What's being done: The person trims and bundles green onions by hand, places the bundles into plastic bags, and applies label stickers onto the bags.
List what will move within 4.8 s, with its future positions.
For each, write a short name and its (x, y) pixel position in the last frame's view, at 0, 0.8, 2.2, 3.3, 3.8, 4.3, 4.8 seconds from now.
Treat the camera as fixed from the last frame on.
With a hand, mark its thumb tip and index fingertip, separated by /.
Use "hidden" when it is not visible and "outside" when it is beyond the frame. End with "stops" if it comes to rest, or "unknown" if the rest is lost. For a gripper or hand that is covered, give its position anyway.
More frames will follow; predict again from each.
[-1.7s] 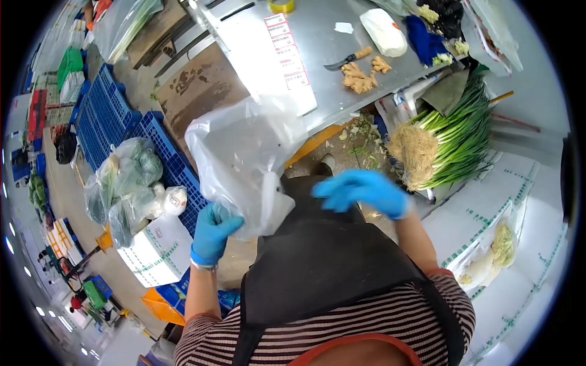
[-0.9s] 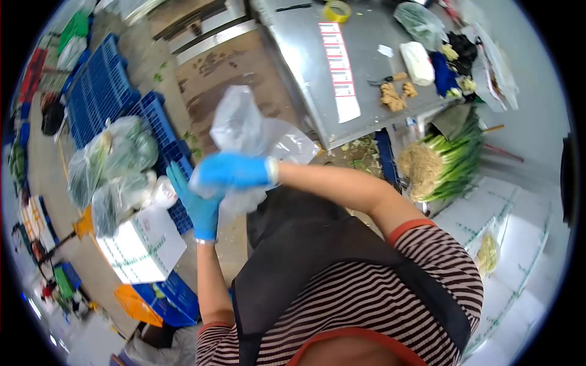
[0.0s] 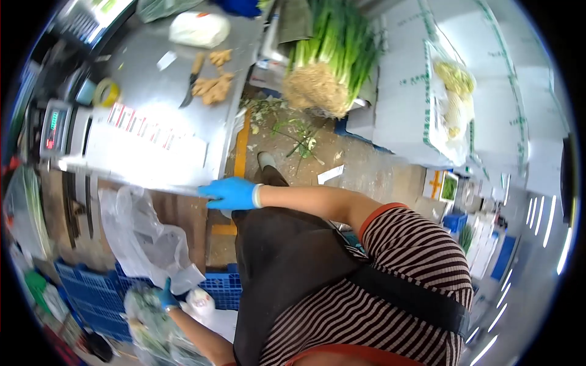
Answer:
clear plastic bag: (146, 238) (196, 181) stops
bunch of green onions: (330, 55) (327, 50) (313, 94) (315, 86) (315, 89) stops
left hand: (168, 279)/(158, 281) (330, 89)/(328, 76) (333, 113)/(331, 110) (338, 94)/(336, 92) (338, 93)/(336, 94) (338, 93)/(335, 91) (347, 104)/(344, 103)
right hand: (211, 204)/(202, 188) (328, 64)/(347, 65) (342, 99)/(345, 96) (345, 88)/(341, 88) (378, 99)/(379, 100) (350, 79)/(345, 82) (347, 91)/(344, 92)

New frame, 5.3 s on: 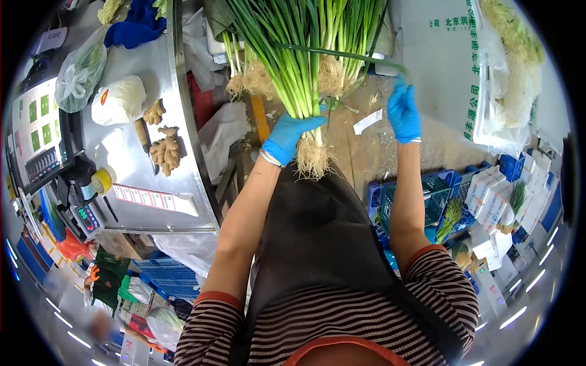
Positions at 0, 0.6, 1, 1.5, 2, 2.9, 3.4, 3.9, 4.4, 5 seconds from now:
bunch of green onions: (293, 73) (309, 69) (301, 68) (309, 69) (320, 85) (313, 54) (309, 62) (318, 68) (324, 76) (307, 70)
loose green onion leaf: (343, 54) (338, 59) (347, 42) (396, 141) stops
left hand: (321, 120)/(323, 109) (321, 115)/(317, 107) (317, 120)/(314, 109) (318, 132)/(290, 105) (309, 134)/(313, 120) (325, 127)/(319, 103) (300, 105)/(314, 102) (311, 118)/(311, 105) (336, 130)/(332, 111) (326, 129)/(319, 109)
right hand: (412, 85)/(403, 77) (337, 86)/(336, 93) (393, 74)/(379, 71) (299, 117)/(300, 93) (336, 106)/(325, 92) (336, 98)/(332, 102) (341, 98)/(340, 91) (331, 101)/(323, 84) (343, 98)/(341, 91) (318, 101)/(320, 102)

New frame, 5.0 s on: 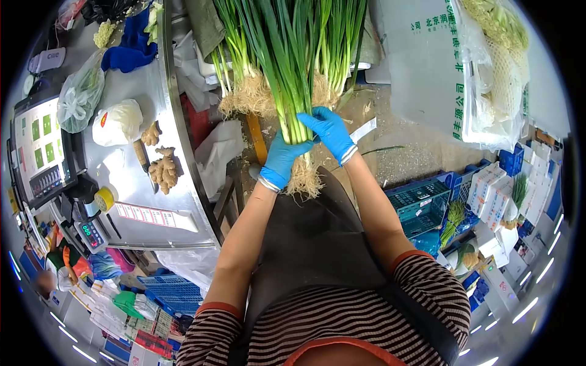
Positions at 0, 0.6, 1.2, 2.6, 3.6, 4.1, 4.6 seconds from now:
left hand: (311, 143)/(304, 124) (316, 141)/(306, 122) (308, 137)/(298, 119) (287, 122)/(293, 120) (296, 139)/(299, 131) (292, 131)/(276, 137) (273, 96)/(295, 93)
right hand: (302, 117)/(304, 117) (311, 128)/(319, 126) (294, 114)/(305, 107) (283, 118)/(303, 115) (355, 111)/(348, 125) (296, 123)/(291, 107) (294, 138)/(310, 107)

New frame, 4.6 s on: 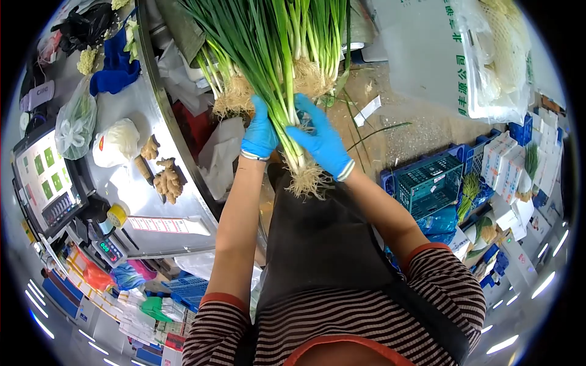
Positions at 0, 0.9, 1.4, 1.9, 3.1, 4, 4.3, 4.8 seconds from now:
bunch of green onions: (270, 82) (217, 67) (249, 71) (269, 74) (268, 79) (267, 78) stops
left hand: (258, 94)/(283, 87) (227, 107)/(254, 83) (281, 112)/(281, 101) (290, 105)/(289, 96) (280, 107)/(287, 100) (279, 97)/(290, 92) (265, 98)/(285, 91) (272, 112)/(280, 97)
right hand: (287, 134)/(300, 99) (276, 45)/(285, 41) (312, 91)/(303, 86) (294, 99)/(300, 71) (300, 84)/(301, 84) (326, 204)/(323, 208) (343, 112)/(338, 117) (279, 141)/(289, 122)

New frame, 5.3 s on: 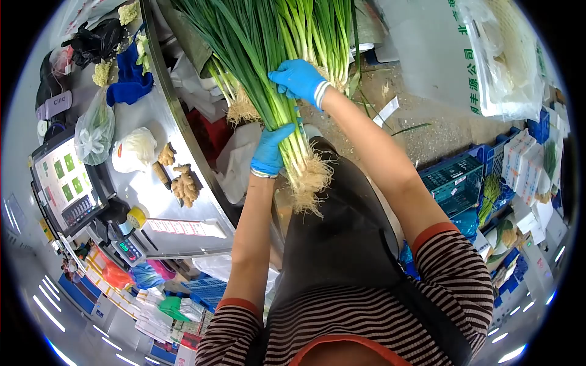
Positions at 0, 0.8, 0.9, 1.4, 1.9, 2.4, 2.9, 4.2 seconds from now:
clear plastic bag: (212, 267) (212, 267) (212, 267) (212, 267) (212, 267) (212, 267) (212, 267) (222, 287)
bunch of green onions: (266, 87) (271, 93) (271, 95) (275, 92) (274, 97) (261, 91) (309, 122) (199, 332)
left hand: (291, 126)/(294, 110) (287, 124)/(294, 104) (287, 125)/(295, 105) (288, 125)/(293, 112) (280, 123)/(300, 102) (269, 131)/(286, 113) (338, 234)/(318, 192) (241, 305)/(242, 302)
right hand: (269, 74)/(279, 84) (337, 60)/(330, 67) (353, 62)/(343, 64) (291, 110)/(293, 113) (297, 239)/(295, 238) (310, 103)/(294, 110) (347, 131)/(287, 138) (208, 338)/(184, 321)

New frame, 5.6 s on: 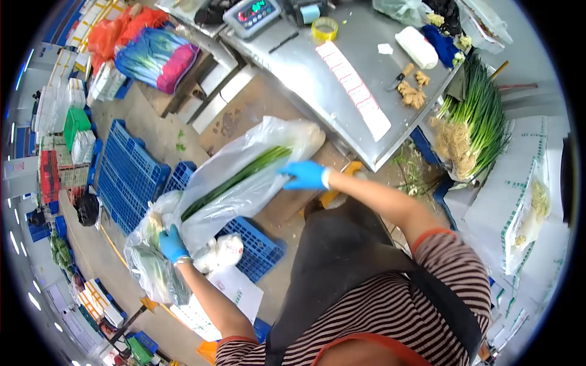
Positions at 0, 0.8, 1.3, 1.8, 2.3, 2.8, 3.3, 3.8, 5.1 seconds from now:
clear plastic bag: (243, 178) (345, 139) stops
bunch of green onions: hidden (487, 143) (489, 130) (481, 145) (484, 152) (487, 154) (489, 145) (495, 138) (484, 148)
left hand: (174, 225)/(168, 229) (466, 160)/(468, 154) (466, 150)/(464, 147) (476, 161)/(473, 160) (482, 159)/(479, 157) (484, 162)/(482, 162) (488, 153)/(484, 155) (491, 152)/(487, 151) (478, 161)/(474, 162)
right hand: (288, 186)/(279, 169) (478, 152)/(477, 150) (484, 142)/(481, 140) (469, 168)/(476, 165) (482, 166)/(480, 166) (484, 166)/(481, 166) (497, 203)/(496, 203) (482, 148)/(480, 153) (473, 170)/(471, 173)

